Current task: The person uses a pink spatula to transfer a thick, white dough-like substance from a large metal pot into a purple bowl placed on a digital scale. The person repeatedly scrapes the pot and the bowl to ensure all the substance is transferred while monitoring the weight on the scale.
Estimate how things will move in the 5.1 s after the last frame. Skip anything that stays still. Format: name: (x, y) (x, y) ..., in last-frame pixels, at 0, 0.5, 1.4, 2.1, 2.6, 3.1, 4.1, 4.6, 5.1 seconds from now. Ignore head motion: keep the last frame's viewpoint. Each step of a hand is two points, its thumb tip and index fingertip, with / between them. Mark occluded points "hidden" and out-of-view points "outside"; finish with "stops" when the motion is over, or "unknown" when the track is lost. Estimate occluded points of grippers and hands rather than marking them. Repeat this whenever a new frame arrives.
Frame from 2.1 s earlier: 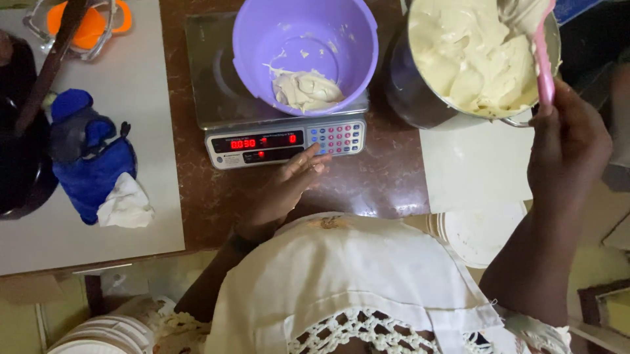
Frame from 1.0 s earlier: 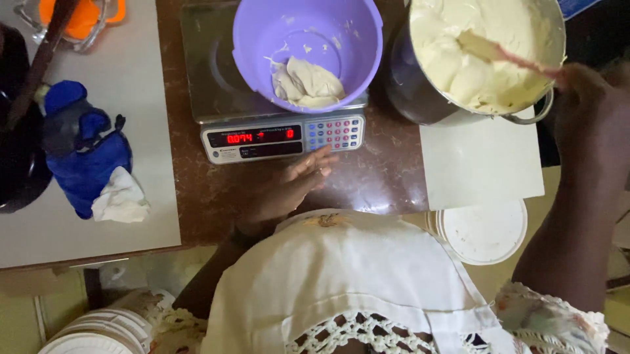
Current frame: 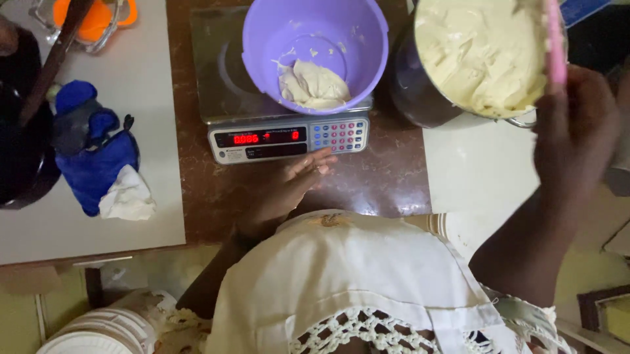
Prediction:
pink spatula: (553, 34) (342, 85) (473, 78) (604, 36) (355, 91) (501, 43) (530, 66) (408, 50) (361, 115)
left hand: (324, 167)/(332, 149) (334, 143)/(324, 114) (332, 164)/(332, 137) (329, 160)/(336, 140) (334, 136)/(334, 113) (304, 129)/(306, 104) (320, 160)/(321, 138) (340, 146)/(336, 119) (331, 139)/(339, 108)
right hand: (549, 88)/(546, 88) (404, 122)/(394, 110) (513, 92)/(513, 83) (610, 90)/(601, 71) (415, 121)/(403, 107) (562, 87)/(552, 76) (551, 122)/(543, 112) (442, 108)/(440, 88) (440, 139)/(418, 123)

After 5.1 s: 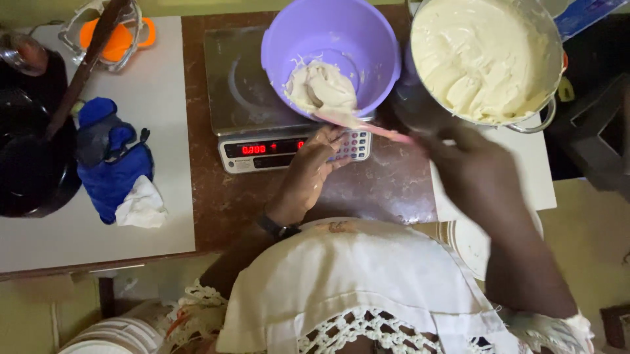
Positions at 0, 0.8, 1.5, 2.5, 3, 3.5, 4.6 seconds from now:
pink spatula: (364, 126) (474, 101) (474, 104) (488, 91) (464, 100) (510, 74) (491, 105)
left hand: (336, 149)/(344, 120) (327, 155)/(325, 130) (330, 159)/(331, 137) (334, 158)/(337, 139) (332, 158)/(335, 138) stops
right hand: (440, 148)/(419, 132) (522, 118)/(524, 104) (526, 132)/(522, 123) (533, 125)/(540, 113) (518, 125)/(519, 113) (571, 112)/(562, 116) (518, 145)/(514, 127)

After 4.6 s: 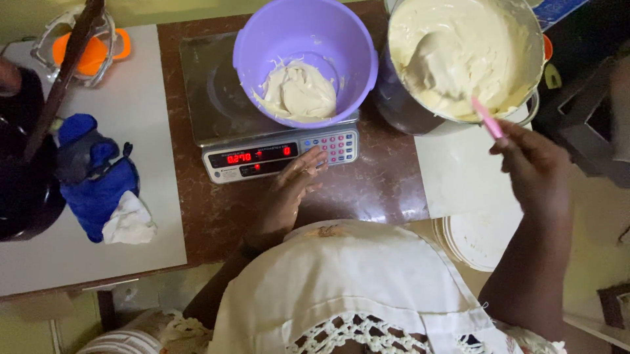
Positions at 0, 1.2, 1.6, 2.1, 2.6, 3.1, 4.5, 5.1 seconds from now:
pink spatula: (472, 100) (451, 43) (450, 88) (463, 97) (580, 20) (337, 107) (472, 79) (379, 74)
left hand: (314, 169)/(320, 147) (313, 156)/(317, 132) (316, 162)/(321, 139) (318, 162)/(325, 141) (314, 162)/(319, 140) (318, 154)/(323, 125) (320, 160)/(325, 137) (316, 152)/(318, 127)
right hand: (501, 139)/(496, 121) (468, 91)/(461, 79) (500, 93)/(493, 98) (493, 127)/(484, 117) (588, 62)/(582, 39) (391, 132)/(379, 121) (515, 114)/(504, 120) (432, 115)/(422, 106)

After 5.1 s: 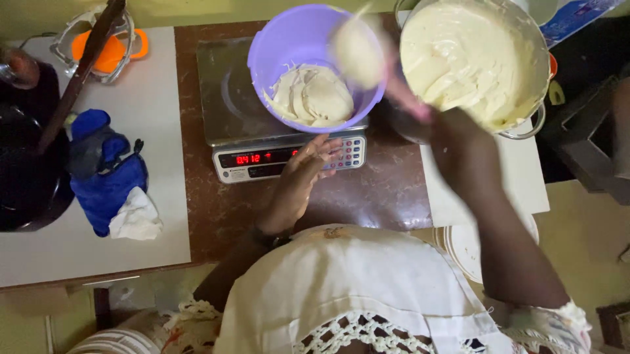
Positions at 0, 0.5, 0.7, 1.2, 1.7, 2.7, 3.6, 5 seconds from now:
pink spatula: (392, 84) (383, 135) (477, 75) (470, 117) (481, 96) (345, 124) (476, 114) (373, 79)
left hand: (327, 156)/(328, 133) (328, 156)/(332, 136) (332, 164)/(337, 141) (330, 172)/(337, 149) (331, 172)/(339, 150) (326, 155)/(329, 131) (336, 195)/(341, 174) (325, 163)/(322, 136)
right hand: (442, 125)/(433, 116) (469, 138)/(444, 125) (540, 105)/(531, 88) (510, 131)/(512, 118) (516, 135)/(506, 139) (404, 144)/(391, 136) (520, 113)/(520, 119) (407, 129)/(397, 110)

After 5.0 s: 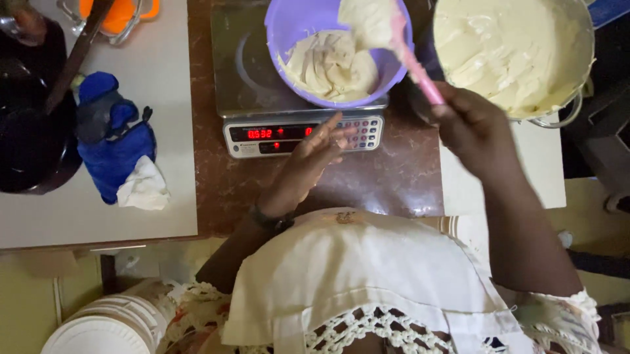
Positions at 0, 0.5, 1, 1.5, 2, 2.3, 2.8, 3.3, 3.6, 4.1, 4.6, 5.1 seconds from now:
pink spatula: (404, 53) (541, 11) (491, 79) (556, 41) (378, 77) (399, 118) (483, 65) (478, 99) (520, 61) (442, 50) (465, 37) (481, 59)
left hand: (342, 143)/(340, 114) (349, 159)/(354, 138) (348, 160)/(355, 140) (348, 162)/(356, 143) (344, 137)/(343, 111) (342, 133)/(345, 110) (351, 150)/(351, 124) (355, 152)/(355, 126) (352, 153)/(353, 127) (344, 140)/(342, 113) (346, 145)/(347, 118) (342, 151)/(346, 128)
right hand: (436, 110)/(426, 89) (590, 38)/(576, 19) (540, 103)/(535, 87) (578, 105)/(570, 88) (431, 120)/(424, 104) (494, 131)/(459, 111) (540, 77)/(522, 67) (509, 144)/(506, 116) (538, 121)/(537, 97) (469, 109)/(466, 86) (489, 97)/(483, 72) (545, 76)/(517, 62)

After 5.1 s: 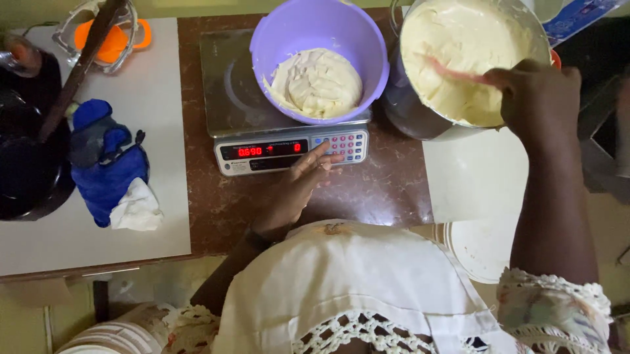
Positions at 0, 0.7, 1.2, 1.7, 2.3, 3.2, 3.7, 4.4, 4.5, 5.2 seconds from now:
pink spatula: (453, 74) (507, 40) (385, 70) (398, 69) (460, 92) (545, 42) (372, 64) (482, 34) (458, 56) (494, 84)
left hand: (326, 164)/(330, 143) (328, 166)/(333, 146) (328, 158)/(329, 136) (334, 158)/(334, 134) (341, 171)/(346, 149) (341, 171)/(346, 149) (338, 172)/(343, 150) (397, 154)/(393, 115) (416, 151)/(410, 105) (397, 152)/(397, 127)
right hand: (511, 88)/(485, 75) (535, 91)/(523, 80) (430, 115)/(425, 103) (434, 123)/(425, 106) (526, 100)/(498, 87) (556, 102)/(546, 84) (405, 109)/(411, 96) (532, 57)/(513, 40) (515, 67)/(491, 54) (539, 103)/(527, 103)

